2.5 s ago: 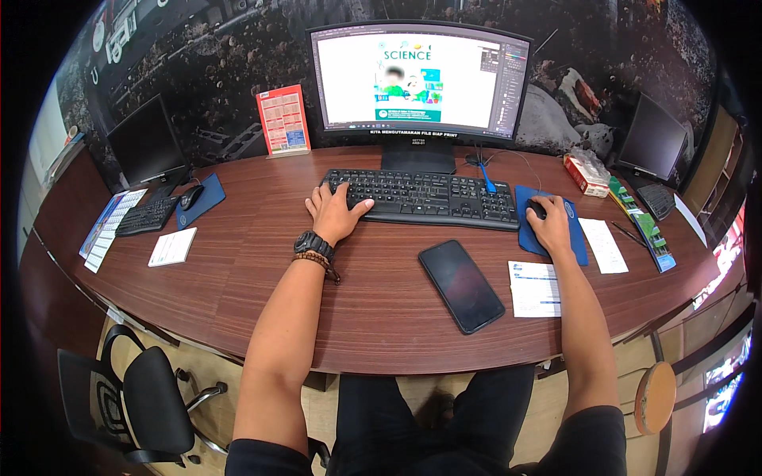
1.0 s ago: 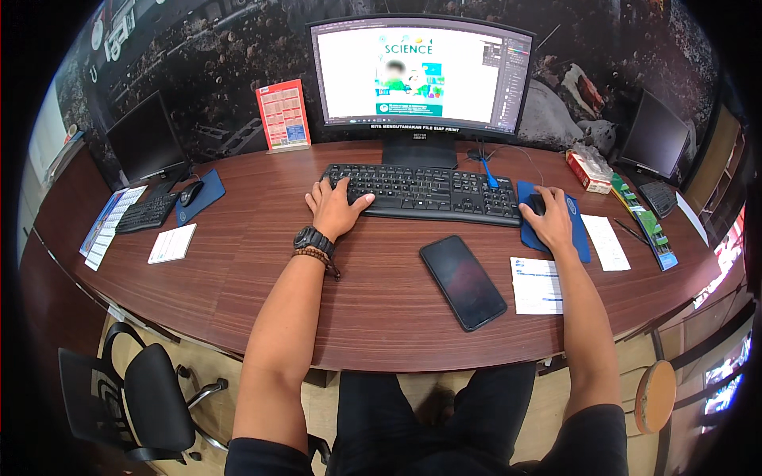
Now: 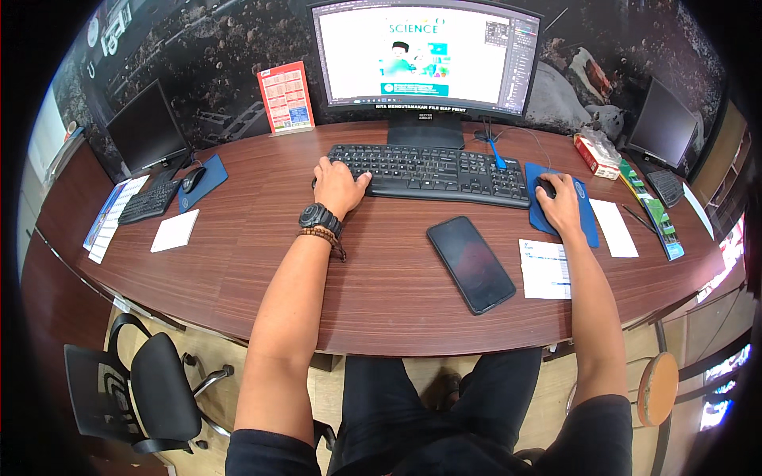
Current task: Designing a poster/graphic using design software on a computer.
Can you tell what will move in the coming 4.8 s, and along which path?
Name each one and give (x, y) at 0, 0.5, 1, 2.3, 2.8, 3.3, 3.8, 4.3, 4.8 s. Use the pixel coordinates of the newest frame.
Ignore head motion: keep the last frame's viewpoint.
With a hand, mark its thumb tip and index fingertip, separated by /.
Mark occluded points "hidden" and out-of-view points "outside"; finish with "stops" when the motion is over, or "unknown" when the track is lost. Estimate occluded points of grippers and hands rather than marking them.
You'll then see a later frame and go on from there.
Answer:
left hand: (368, 176)/(339, 174) (368, 175)/(342, 171) (351, 170)/(348, 163) (351, 182)/(366, 164) stops
right hand: (540, 190)/(544, 177) (541, 183)/(545, 169) (472, 173)/(467, 166) (429, 175)/(418, 170) stops

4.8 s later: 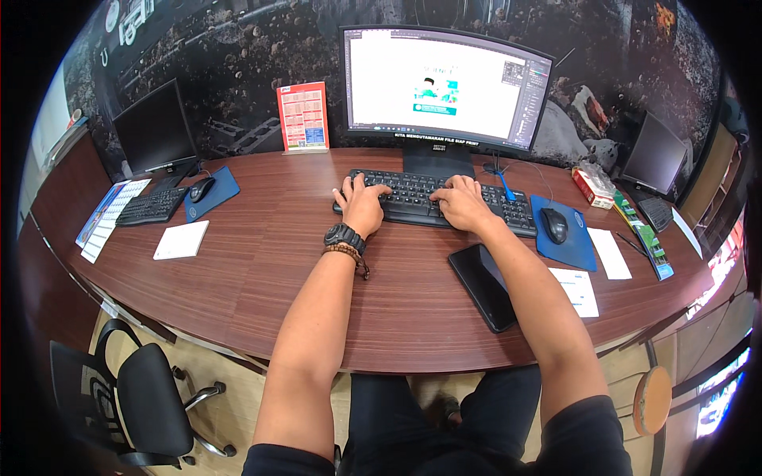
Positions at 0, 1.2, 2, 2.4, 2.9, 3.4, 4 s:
left hand: (367, 209)/(389, 191) (415, 206)/(384, 183) (393, 207)/(378, 189) stops
right hand: (444, 201)/(433, 199) (558, 216)/(560, 204) (543, 216)/(546, 204) stops

